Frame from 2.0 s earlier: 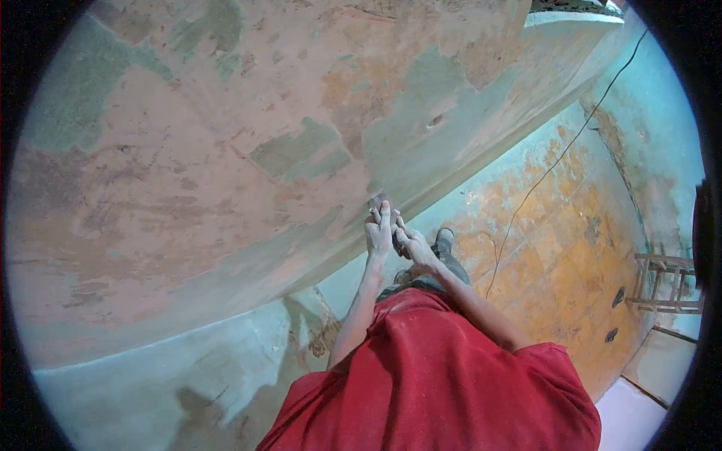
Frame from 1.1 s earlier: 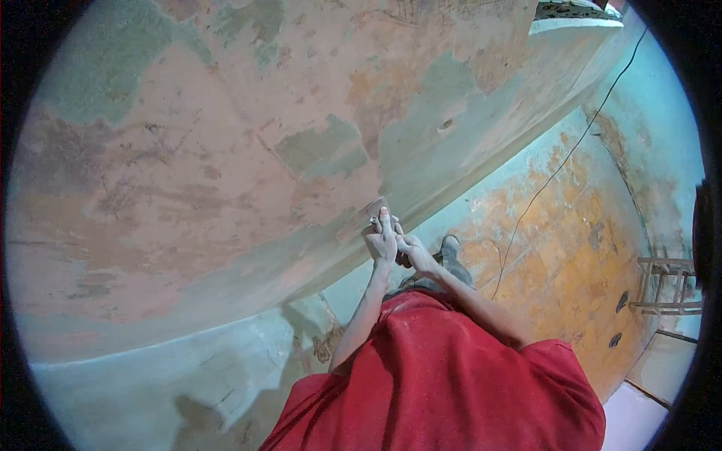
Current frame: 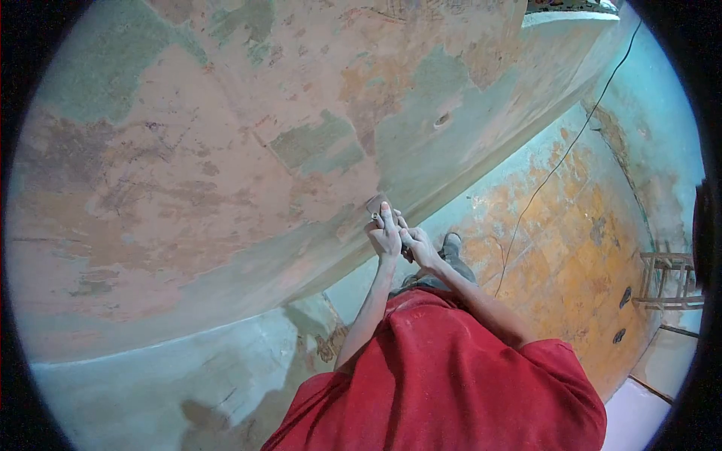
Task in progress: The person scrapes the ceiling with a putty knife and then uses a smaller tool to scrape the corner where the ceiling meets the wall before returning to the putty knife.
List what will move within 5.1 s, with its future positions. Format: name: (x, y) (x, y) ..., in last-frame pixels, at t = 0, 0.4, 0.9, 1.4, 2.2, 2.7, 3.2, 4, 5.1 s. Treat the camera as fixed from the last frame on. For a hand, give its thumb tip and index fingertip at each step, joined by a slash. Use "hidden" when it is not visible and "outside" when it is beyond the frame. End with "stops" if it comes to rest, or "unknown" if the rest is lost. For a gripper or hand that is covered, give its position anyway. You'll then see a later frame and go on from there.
putty knife with dark handle: (396, 225) (399, 225) (403, 223) (404, 222) (407, 220) (409, 219) (412, 220) (412, 218) (418, 194)
small metal scraping tool: (376, 218) (379, 214) (384, 210) (387, 211) (388, 206) (392, 206) (395, 205) (394, 204) (403, 216)
left hand: (384, 202)/(396, 216) (390, 201)/(400, 215) (392, 196)/(404, 212) (395, 193)/(405, 210) (397, 194)/(407, 210) (401, 193)/(410, 209) (404, 193)/(414, 211) (404, 195)/(414, 214) (404, 204)/(406, 207)
right hand: (400, 227)/(401, 248) (404, 229)/(402, 248) (407, 225)/(406, 244) (408, 223)/(406, 242) (410, 224)/(410, 243) (411, 222)/(412, 240) (415, 223)/(414, 244) (417, 228)/(416, 244) (442, 194)/(421, 186)

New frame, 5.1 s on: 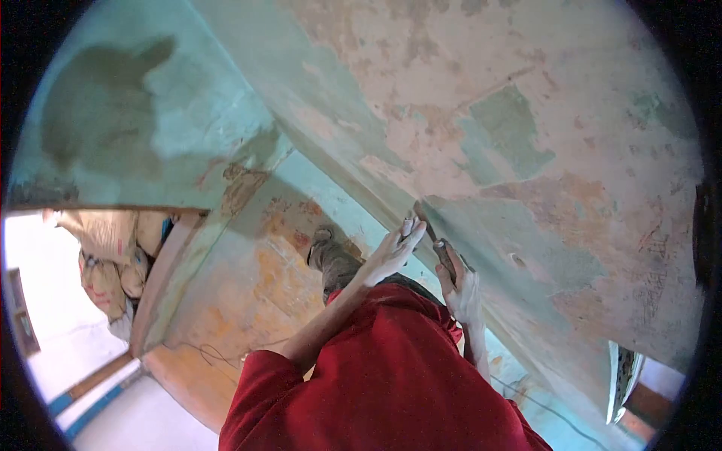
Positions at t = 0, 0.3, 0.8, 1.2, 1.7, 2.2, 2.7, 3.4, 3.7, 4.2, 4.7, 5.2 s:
putty knife with dark handle: (435, 240) (451, 254) (453, 254) (438, 250) (430, 244) (434, 247) (435, 249) (438, 253) (439, 252) (431, 250) (451, 259) (444, 253)
small metal scraping tool: (407, 227) (431, 243) (441, 245) (424, 237) (416, 231) (418, 228) (420, 229) (424, 234) (424, 230) (415, 228) (436, 242) (428, 241)
left hand: (422, 227)/(415, 226) (444, 237)/(427, 210) (452, 243)/(447, 241) (438, 235)/(435, 240) (435, 233)/(434, 239) (433, 229)/(424, 241) (437, 233)/(437, 234) (436, 235)/(434, 228) (434, 234)/(432, 226) (430, 231)/(428, 227) (449, 248)/(442, 224) (440, 239)/(436, 248)
right hand: (442, 268)/(446, 244) (453, 286)/(460, 252) (456, 285)/(462, 250) (436, 282)/(445, 244) (428, 281)/(439, 242) (432, 285)/(441, 246) (429, 287)/(439, 250) (428, 287)/(438, 247) (429, 282)/(441, 243) (426, 281)/(434, 244) (450, 279)/(452, 251) (445, 270)/(448, 242)

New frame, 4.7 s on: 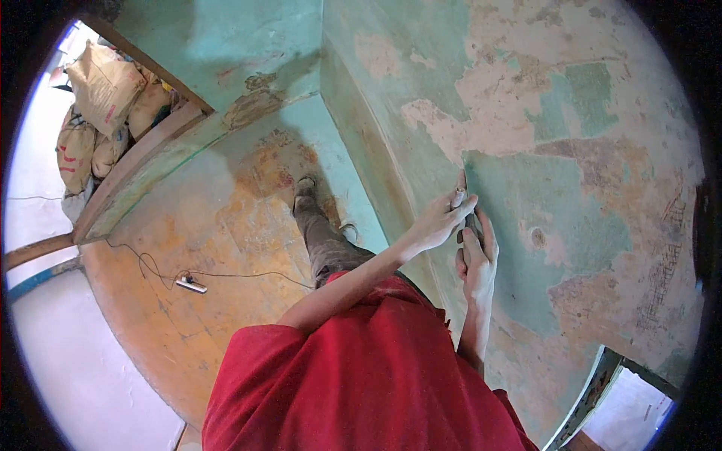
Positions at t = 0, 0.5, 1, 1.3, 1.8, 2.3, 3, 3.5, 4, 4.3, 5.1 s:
putty knife with dark handle: (470, 216) (465, 210) (462, 208) (463, 210) (467, 213) (459, 208) (446, 199) (438, 187) (445, 197) (441, 190) (449, 204)
small metal scraping tool: (458, 198) (453, 192) (451, 192) (452, 191) (458, 191) (452, 185) (437, 175) (429, 167) (437, 174) (433, 168) (428, 183)
left hand: (472, 205)/(467, 187) (467, 192)/(456, 204) (465, 191)/(456, 200) (466, 194)/(461, 198) (471, 194)/(468, 182) (463, 187)/(459, 188) (455, 182)/(452, 174) (448, 177)/(443, 163) (451, 181)/(448, 166) (449, 173)/(444, 157) (445, 186)/(442, 180)
right hand: (471, 230)/(476, 209) (461, 225)/(469, 203) (459, 225)/(467, 203) (460, 229)/(468, 207) (462, 227)/(471, 202) (455, 221)/(462, 201) (444, 215)/(454, 195) (436, 206)/(443, 190) (440, 209)/(451, 188) (439, 204)/(448, 182) (449, 221)/(456, 203)

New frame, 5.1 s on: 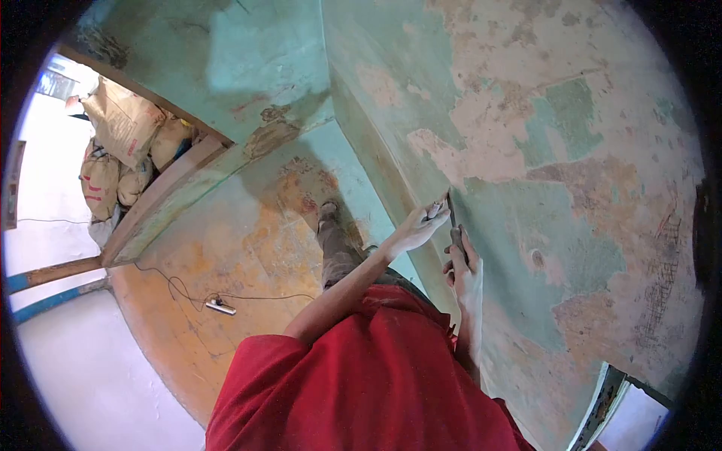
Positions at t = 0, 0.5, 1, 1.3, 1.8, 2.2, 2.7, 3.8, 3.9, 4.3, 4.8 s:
putty knife with dark handle: (455, 230) (471, 237) (453, 229) (446, 224) (444, 214) (434, 205) (440, 209) (426, 196) (431, 201) (465, 195) (460, 187)
small metal scraping tool: (434, 211) (456, 220) (446, 207) (444, 203) (440, 191) (430, 186) (432, 190) (419, 176) (425, 185) (458, 189) (450, 177)
left hand: (449, 213)/(448, 206) (471, 225)/(470, 212) (460, 215)/(455, 202) (455, 211)/(455, 205) (450, 198)/(445, 202) (443, 194)/(440, 198) (443, 191)/(445, 190) (431, 180)/(430, 172) (437, 187)/(437, 165) (473, 189)/(468, 144) (460, 184)/(459, 151)
right hand: (453, 247)/(461, 228) (468, 259)/(475, 234) (445, 244)/(462, 224) (434, 238)/(455, 219) (431, 224)/(450, 208) (425, 221)/(443, 203) (431, 215)/(445, 195) (416, 212)/(434, 188) (420, 223)/(441, 196) (458, 219)/(470, 199) (453, 203)/(465, 189)

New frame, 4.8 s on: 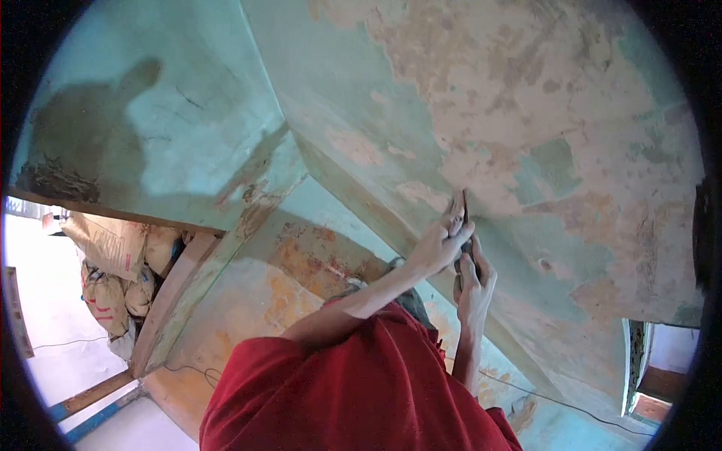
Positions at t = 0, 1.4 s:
putty knife with dark handle: (467, 235) (476, 310)
small metal scraping tool: (455, 227) (429, 220)
left hand: (465, 231)/(455, 199) (435, 225)/(427, 215)
right hand: (468, 255)/(472, 235) (472, 307)/(471, 309)

